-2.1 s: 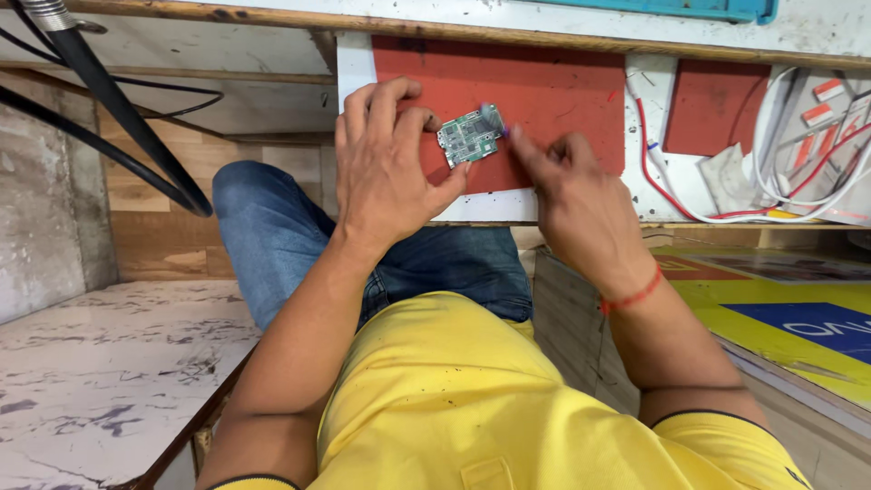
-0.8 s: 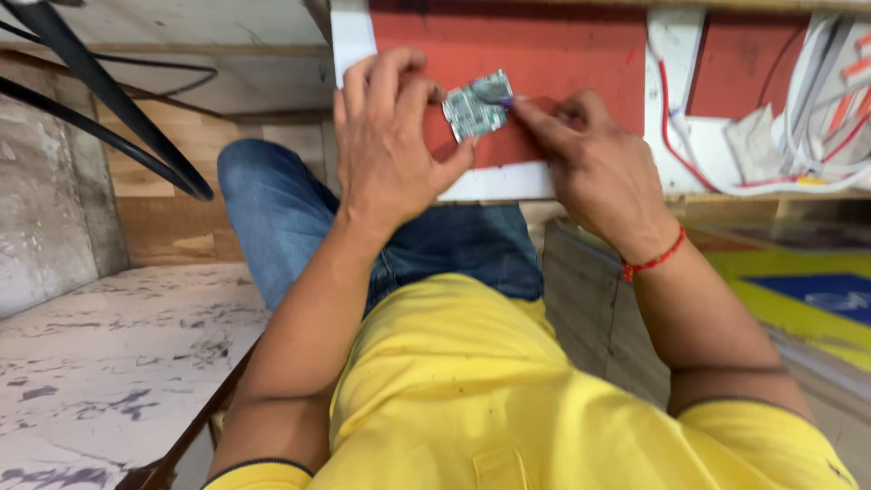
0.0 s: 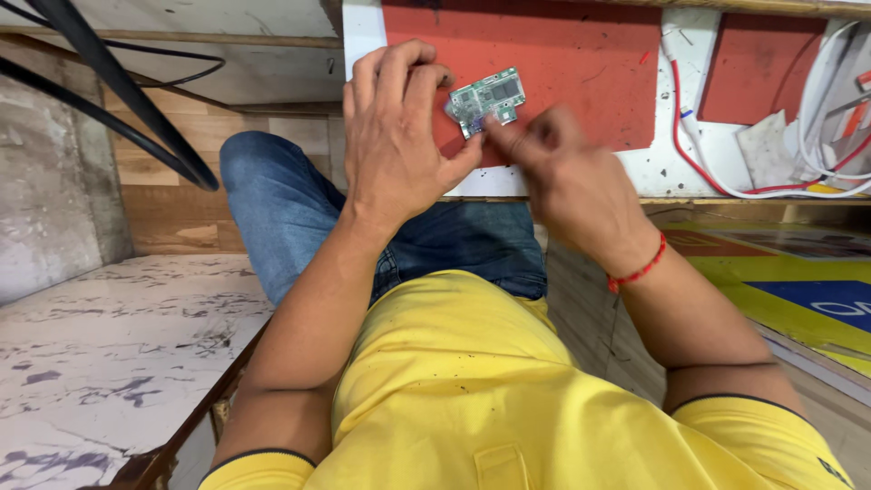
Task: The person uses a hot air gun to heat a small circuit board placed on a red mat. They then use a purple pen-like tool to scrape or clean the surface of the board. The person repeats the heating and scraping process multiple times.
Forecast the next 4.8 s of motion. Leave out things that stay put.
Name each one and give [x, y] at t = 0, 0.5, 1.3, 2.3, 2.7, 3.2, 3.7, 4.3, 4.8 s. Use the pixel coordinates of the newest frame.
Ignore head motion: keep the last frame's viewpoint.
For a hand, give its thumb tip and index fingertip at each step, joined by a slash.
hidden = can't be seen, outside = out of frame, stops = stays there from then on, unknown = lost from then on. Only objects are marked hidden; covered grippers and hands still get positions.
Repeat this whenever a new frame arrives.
purple and teal toothbrush: [485, 122] [482, 129] [628, 84] [664, 90] stops
black hot air gun with hose: hidden hidden hidden [339, 167] [342, 172] [354, 169] [361, 173] [363, 172] [350, 181]
right hand: [537, 147]/[504, 102] [548, 160]/[513, 116] [593, 117]/[644, 70] [552, 109]/[545, 52] [526, 115]/[519, 71] [526, 118]/[516, 81] [524, 117]/[516, 79] stops

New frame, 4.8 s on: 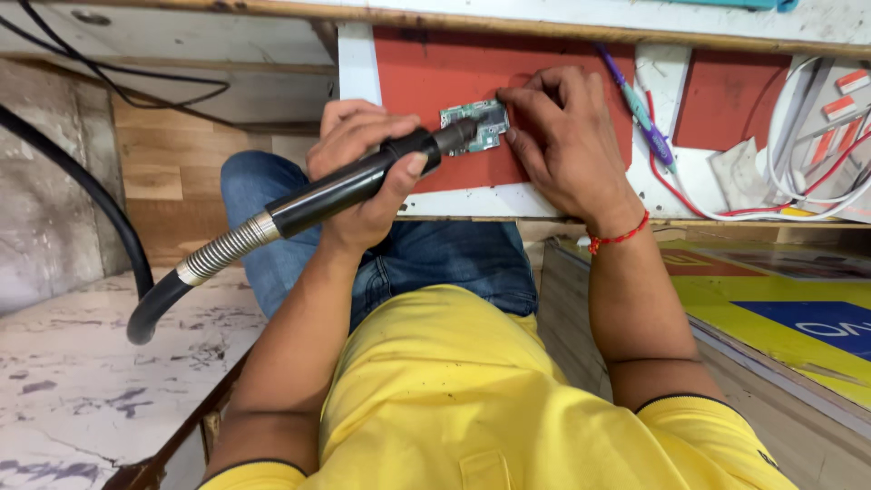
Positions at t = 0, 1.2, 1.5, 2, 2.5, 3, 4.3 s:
small green circuit board: [475, 125] [451, 106] stops
black hot air gun with hose: [347, 186] [324, 192] [340, 201] [335, 190] [313, 183] [325, 187] [327, 186]
left hand: [431, 161]/[416, 126] [401, 163]/[384, 128] [413, 170]/[395, 136] [421, 169]/[401, 132] [398, 152]/[379, 117] [402, 150]/[383, 120] [412, 155]/[386, 119]
right hand: [511, 128]/[505, 90] [489, 118]/[469, 78] [491, 115]/[468, 78] [488, 113]/[469, 77] [481, 116]/[464, 72] [492, 121]/[472, 80] [493, 113]/[474, 73]

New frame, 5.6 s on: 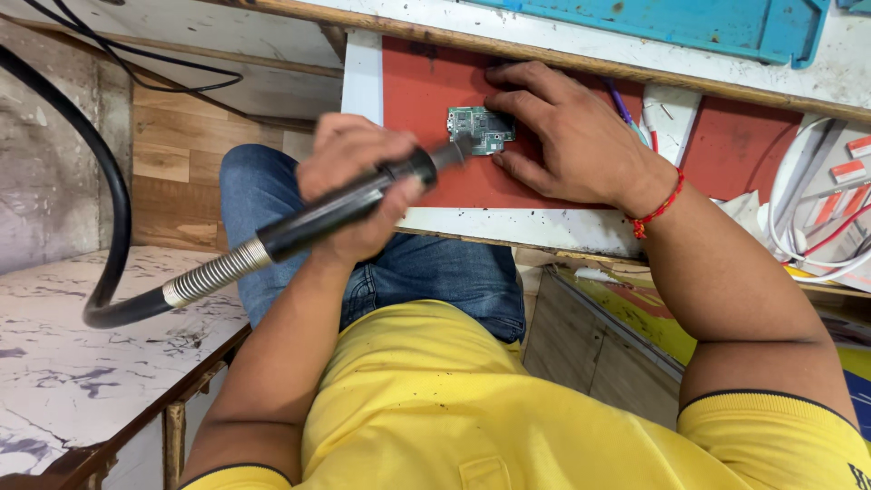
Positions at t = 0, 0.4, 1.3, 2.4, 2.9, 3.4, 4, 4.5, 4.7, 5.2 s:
small green circuit board: [480, 129] [476, 129] [470, 130] stops
black hot air gun with hose: [343, 207] [348, 206] [340, 188] [342, 184] [336, 198] [339, 204] [334, 204] [336, 201] [337, 205] [353, 207]
left hand: [420, 179]/[404, 143] [423, 180]/[408, 142] [419, 168]/[403, 133] [425, 172]/[409, 135] [416, 178]/[405, 145] [411, 175]/[398, 143] [406, 182]/[398, 150] [411, 179]/[397, 144] [414, 178]/[398, 140] [432, 195]/[417, 158]
right hand: [503, 158]/[492, 100] [512, 158]/[489, 99] [501, 145]/[492, 102] [504, 145]/[491, 105] [498, 156]/[487, 91] [488, 159]/[484, 96] [498, 157]/[480, 101] [496, 156]/[478, 97] [496, 148]/[483, 88] [511, 131]/[486, 91]

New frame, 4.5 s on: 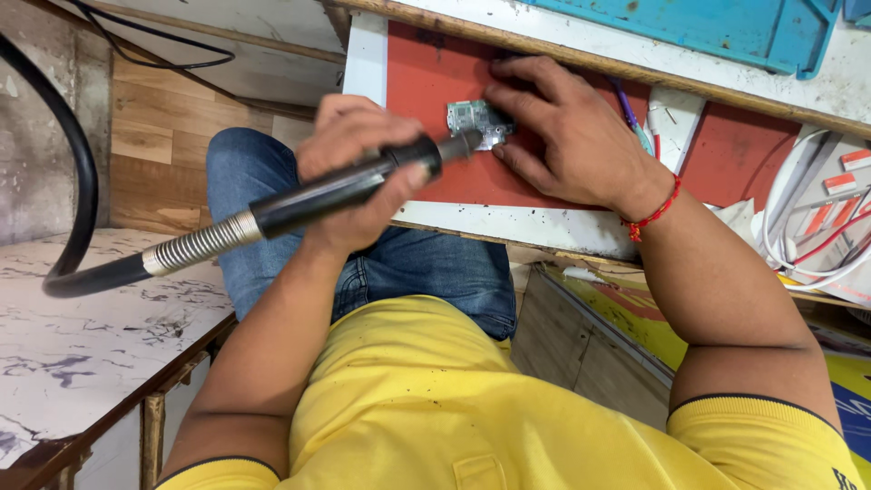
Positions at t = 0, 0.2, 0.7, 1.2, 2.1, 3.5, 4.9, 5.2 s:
black hot air gun with hose: [343, 189] [344, 193] [360, 197] [356, 197] [354, 179] [329, 174] [347, 180] [351, 192]
left hand: [421, 170]/[407, 133] [424, 169]/[409, 129] [441, 187]/[427, 149] [442, 186]/[424, 146] [441, 167]/[418, 120] [409, 153]/[393, 118] [429, 163]/[412, 123] [434, 170]/[415, 127]
right hand: [505, 150]/[490, 89] [505, 142]/[495, 80] [521, 125]/[498, 84] [521, 125]/[497, 83] [508, 137]/[497, 89] [505, 150]/[497, 88] [516, 144]/[497, 98] [508, 141]/[496, 93]

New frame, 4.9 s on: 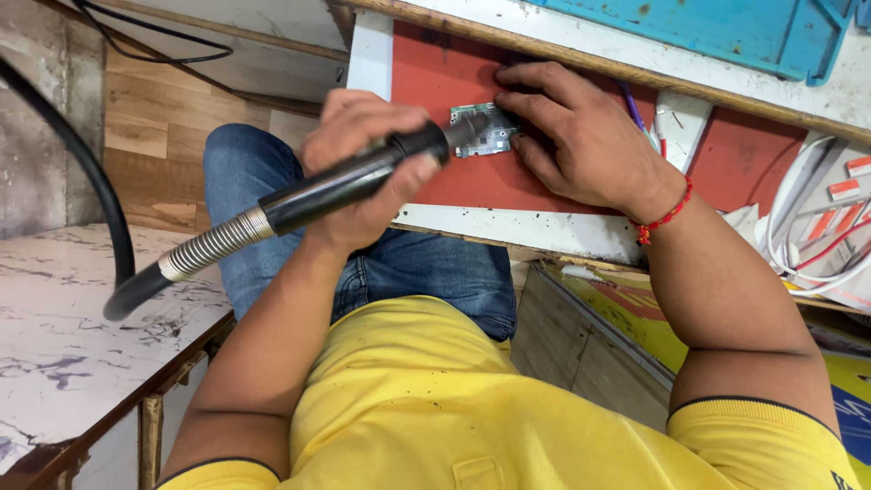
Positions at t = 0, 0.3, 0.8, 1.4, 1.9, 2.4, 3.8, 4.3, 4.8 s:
black hot air gun with hose: [351, 180] [354, 192] [353, 192] [342, 177] [346, 186] [348, 194] [357, 193] [361, 200] [353, 185]
left hand: [434, 164]/[417, 123] [439, 171]/[421, 127] [435, 171]/[419, 129] [429, 158]/[410, 120] [431, 168]/[415, 129] [430, 172]/[415, 132] [439, 168]/[422, 128] [441, 177]/[428, 138] [440, 175]/[424, 136]
right hand: [521, 145]/[503, 98] [512, 141]/[502, 93] [514, 144]/[500, 100] [512, 144]/[500, 100] [514, 144]/[502, 100] [509, 146]/[502, 81] [515, 159]/[508, 100] [522, 169]/[504, 109] [519, 156]/[507, 97]

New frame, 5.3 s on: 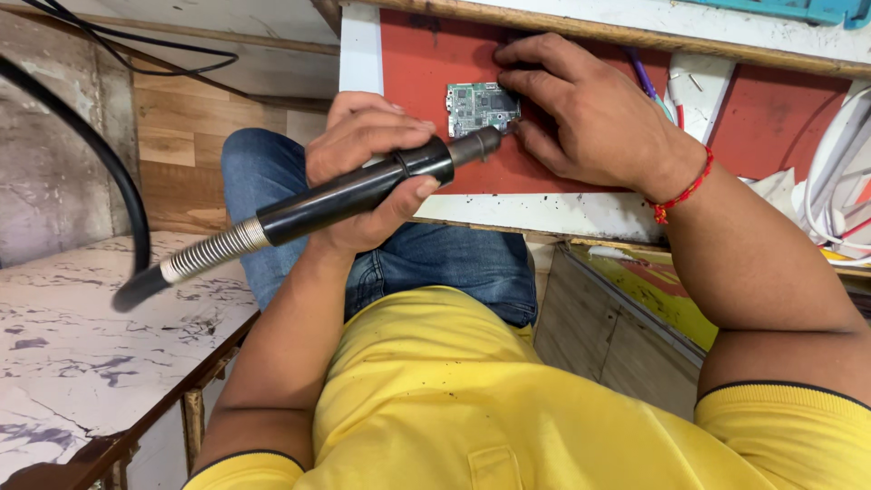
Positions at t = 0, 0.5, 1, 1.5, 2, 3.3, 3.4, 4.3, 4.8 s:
small green circuit board: [482, 109] [468, 120] [468, 120] [468, 120] [494, 110] [494, 115] [500, 112] [490, 120] [489, 129]
purple and teal toothbrush: [653, 94] [653, 94] [652, 100] [652, 106] [651, 111] [514, 141] [517, 138] [536, 113] [529, 126]
black hot air gun with hose: [352, 195] [412, 203] outside outside stops
left hand: [435, 178]/[420, 133] [430, 212]/[407, 142] outside outside [480, 152]/[463, 93] [485, 151]/[468, 102] [486, 149]/[468, 100] [479, 155]/[463, 102] [472, 161]/[460, 100]
right hand: [521, 132]/[502, 83] [482, 186]/[467, 121] [501, 133]/[544, 46] [542, 96]/[561, 63] [642, 130]/[652, 117] [546, 186]/[520, 139] [545, 180]/[521, 136] [551, 177]/[523, 123] [543, 178]/[521, 121]

